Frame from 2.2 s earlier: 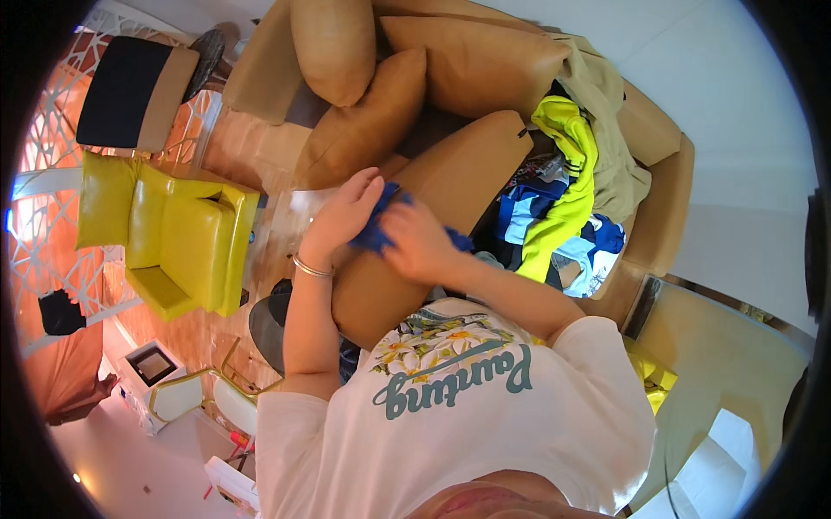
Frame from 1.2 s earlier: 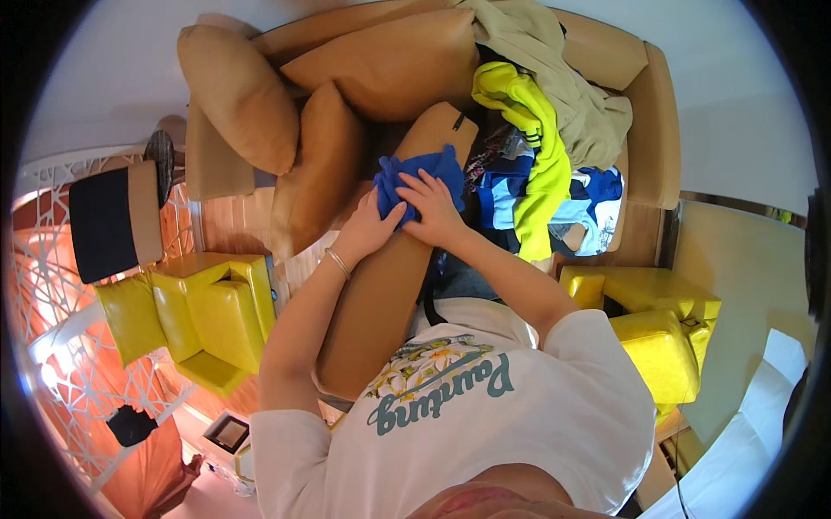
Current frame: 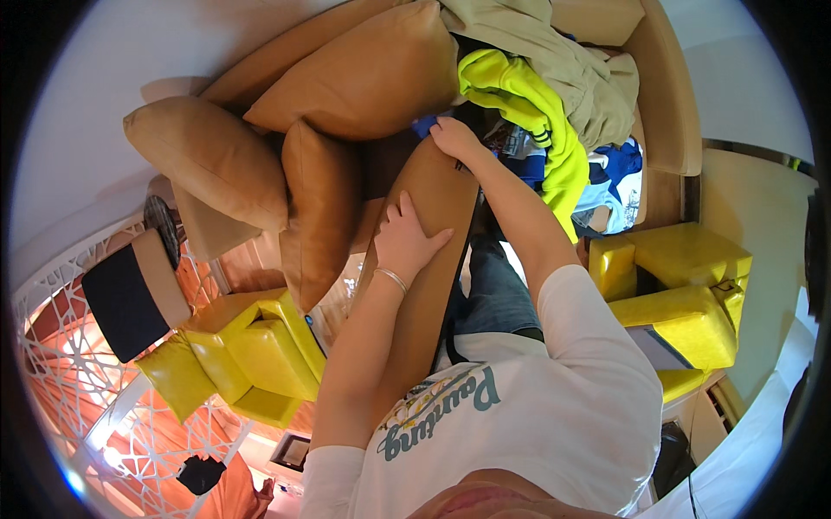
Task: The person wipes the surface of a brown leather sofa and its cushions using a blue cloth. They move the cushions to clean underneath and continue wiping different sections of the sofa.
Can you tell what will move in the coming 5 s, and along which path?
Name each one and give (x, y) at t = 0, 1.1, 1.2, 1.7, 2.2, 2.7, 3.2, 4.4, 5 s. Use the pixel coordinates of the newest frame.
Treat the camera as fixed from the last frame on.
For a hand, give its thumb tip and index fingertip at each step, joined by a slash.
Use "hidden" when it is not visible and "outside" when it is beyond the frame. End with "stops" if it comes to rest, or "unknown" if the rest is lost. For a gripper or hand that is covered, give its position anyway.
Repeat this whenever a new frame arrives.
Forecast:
blue cloth: (426, 125) (435, 139) (440, 127) (419, 203) (428, 177) (413, 132) (401, 141) (433, 153) (387, 218)
brown leather seat cushion: (418, 266) (415, 258) (414, 257) (408, 263) (400, 274) (407, 267) (406, 268) (385, 290) (374, 332)
left hand: (448, 232)/(401, 191) (434, 221)/(387, 181) (433, 221)/(386, 181) (422, 231)/(380, 187) (420, 228)/(379, 191) (429, 228)/(381, 186) (431, 231)/(384, 190) (364, 354)/(333, 290) (369, 382)/(340, 330)
right hand: (432, 131)/(430, 126) (463, 143)/(461, 133) (458, 131)/(457, 127) (447, 232)/(432, 214) (409, 219)/(395, 205) (419, 148)/(408, 135) (412, 140)/(403, 131) (442, 186)/(440, 173) (384, 253)/(364, 234)

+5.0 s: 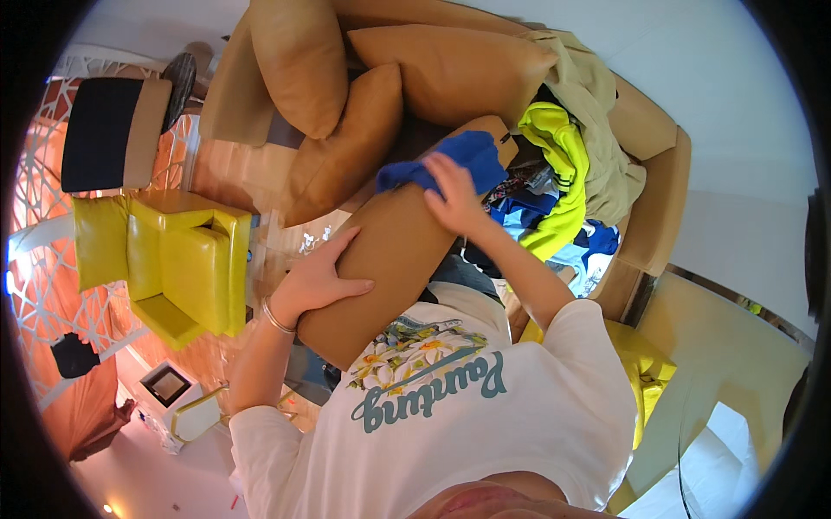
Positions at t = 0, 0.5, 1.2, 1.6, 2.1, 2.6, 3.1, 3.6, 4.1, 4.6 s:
blue cloth: (448, 166) (417, 214) (456, 194) (498, 156) (475, 204) (427, 220) (439, 238) (379, 262) (472, 250) (407, 272)
brown leather seat cushion: (396, 244) (420, 254) (430, 266) (433, 257) (432, 250) (440, 252) (427, 258) (444, 258) (454, 250) (458, 252)
left hand: (368, 288)/(356, 232) (397, 224)/(367, 186) (441, 329)/(453, 240) (503, 288)/(497, 195) (558, 288)/(555, 204) (430, 244)/(435, 229) (444, 270)/(451, 253) (393, 291)/(394, 275) (500, 279)/(499, 225) (429, 278)/(407, 256)
right hand: (426, 191)/(420, 168) (404, 268)/(397, 246) (464, 214)/(460, 202) (505, 168)/(495, 165) (498, 224)/(480, 209) (458, 258)/(438, 243) (464, 284)/(449, 238) (504, 289)/(465, 242) (539, 296)/(508, 241) (484, 321)/(461, 277)

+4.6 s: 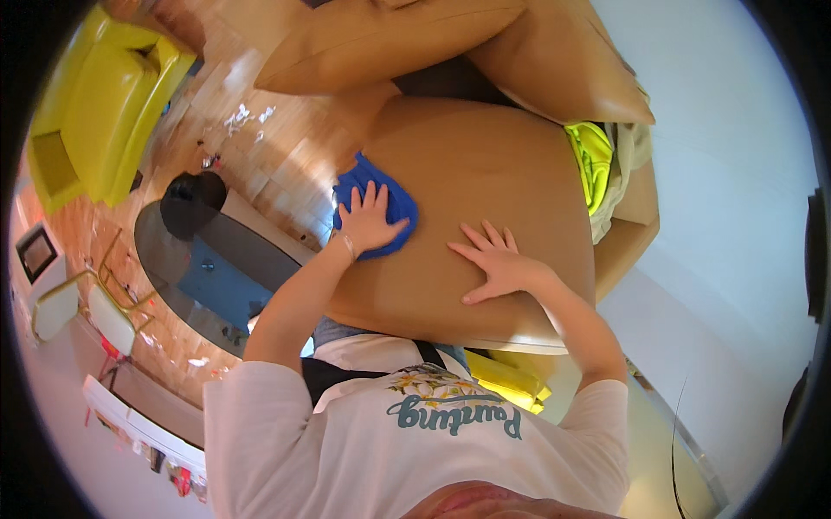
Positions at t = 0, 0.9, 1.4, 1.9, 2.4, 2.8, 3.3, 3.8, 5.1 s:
blue cloth: (377, 208) (363, 219) (432, 216) (683, 236) (660, 170) (648, 122) (667, 149) (619, 118) (711, 242)
brown leather seat cushion: (467, 218) (424, 209) (482, 220) (632, 224) (706, 228) (716, 218) (723, 220) (714, 205) (699, 247)
left hand: (404, 227)/(383, 187) (373, 220)/(371, 196) (460, 246)/(440, 183) (683, 303)/(710, 239) (646, 210)/(676, 174) (651, 158)/(674, 135) (662, 170)/(681, 154) (620, 137)/(640, 126) (685, 290)/(716, 285)
right hand: (470, 307)/(454, 245) (357, 296)/(341, 278) (435, 346)/(449, 337) (657, 323)/(699, 307) (720, 301)/(739, 270) (729, 273)/(738, 253) (730, 243)/(747, 237) (733, 231)/(747, 228) (736, 314)/(745, 291)

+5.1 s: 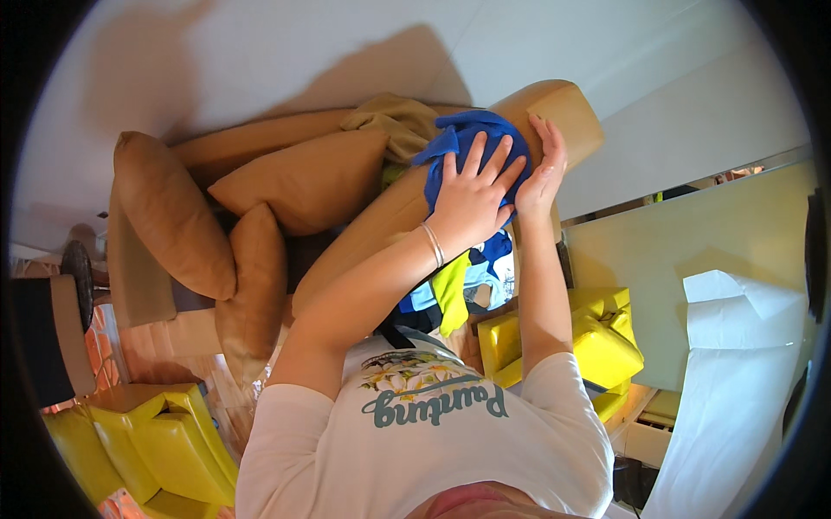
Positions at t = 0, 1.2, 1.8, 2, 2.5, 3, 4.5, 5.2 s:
blue cloth: (473, 156) (427, 190) (371, 259) (426, 236) (416, 231) (458, 251) (437, 282) (516, 207)
brown leather seat cushion: (448, 201) (465, 197) (456, 211) (467, 209) (496, 220) (504, 224) (513, 216) (517, 226)
left hand: (508, 207)/(521, 163) (453, 235)/(453, 189) (389, 281)/(391, 243) (442, 255)/(452, 223) (432, 242)/(436, 219) (476, 273)/(488, 242) (439, 314)/(456, 302) (510, 232)/(527, 211)
right hand: (551, 162)/(547, 118) (436, 250)/(451, 213) (433, 244)/(457, 214) (449, 245)/(471, 216) (464, 270)/(472, 245) (485, 276)/(494, 249) (505, 289)/(526, 254) (464, 269)/(496, 236)

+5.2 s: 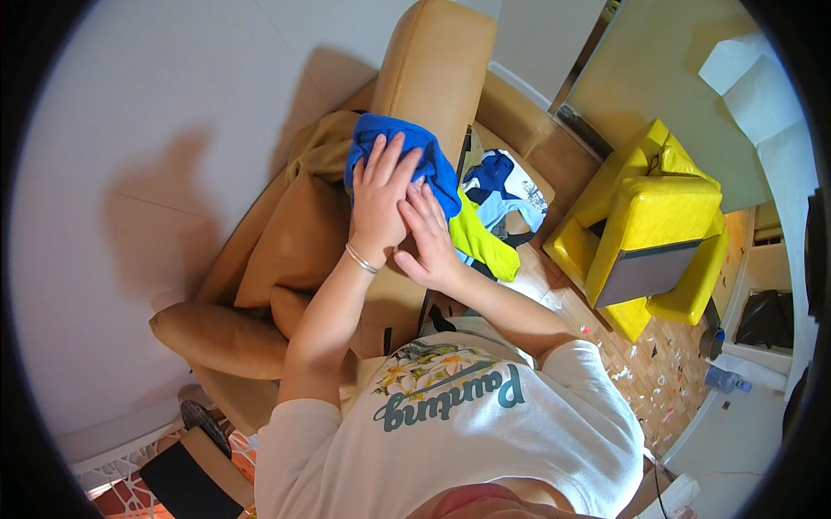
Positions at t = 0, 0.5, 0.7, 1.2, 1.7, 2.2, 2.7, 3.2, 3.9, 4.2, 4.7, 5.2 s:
blue cloth: (403, 158) (382, 147) (365, 171) (353, 240) (366, 231) (386, 274) (378, 273) (384, 325) (379, 296) (381, 263) (378, 271) (399, 199)
brown leather seat cushion: (415, 175) (399, 188) (388, 173) (385, 175) (393, 192) (406, 209) (402, 206) (395, 225) (375, 231) (373, 225) (358, 213) (393, 180)
left hand: (418, 184)/(418, 152) (379, 248)/(337, 218) (362, 246)/(329, 221) (356, 276)/(342, 261) (386, 305)/(345, 286) (393, 281)/(385, 264) (395, 274)/(387, 258) (394, 337)/(387, 322) (399, 298)/(396, 281) (397, 271)/(394, 255) (392, 289)/(391, 267) (423, 194)/(415, 172)
right hand: (391, 255)/(399, 203) (397, 142)/(394, 107) (387, 199)/(377, 169) (391, 235)/(371, 221) (383, 247)/(373, 238) (396, 288)/(381, 276) (399, 305)/(391, 266) (394, 351)/(390, 332) (399, 332)/(384, 312) (398, 319)/(388, 304) (377, 201)/(370, 190) (413, 157)/(415, 154)

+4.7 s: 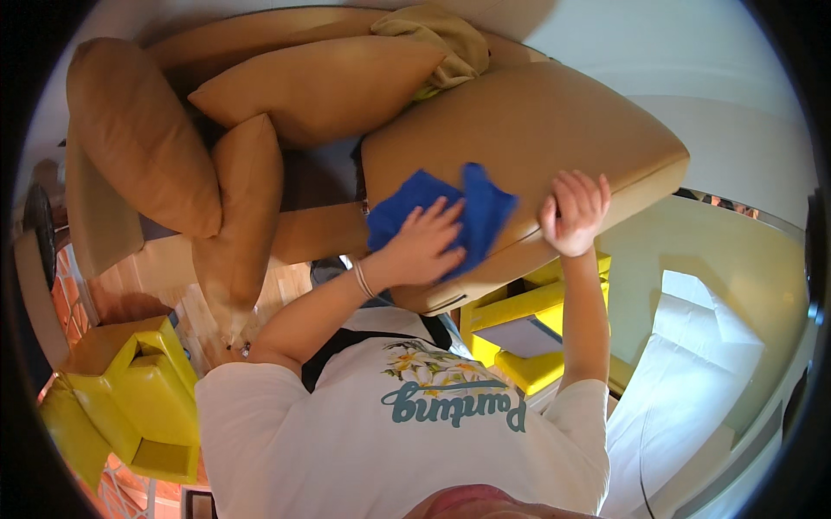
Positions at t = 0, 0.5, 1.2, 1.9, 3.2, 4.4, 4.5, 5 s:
blue cloth: (444, 218) (509, 179) (506, 163) (464, 136) (518, 173) (440, 142) (436, 131) (424, 112)
brown leather seat cushion: (513, 175) (548, 181) (534, 194) (541, 184) (524, 186) (505, 175) (503, 173) (499, 171)
left hand: (456, 251)/(453, 223) (538, 202)/(536, 175) (519, 197)/(515, 170) (495, 176)/(483, 154) (510, 201)/(512, 183) (451, 130)/(427, 117) (435, 119)/(412, 109) (423, 120)/(405, 106)
right hand: (549, 195)/(553, 183) (581, 191)/(581, 189) (524, 213)/(525, 179) (468, 146)/(471, 113) (521, 187)/(522, 162) (475, 170)/(469, 139) (468, 167)/(464, 136) (467, 154)/(465, 132)

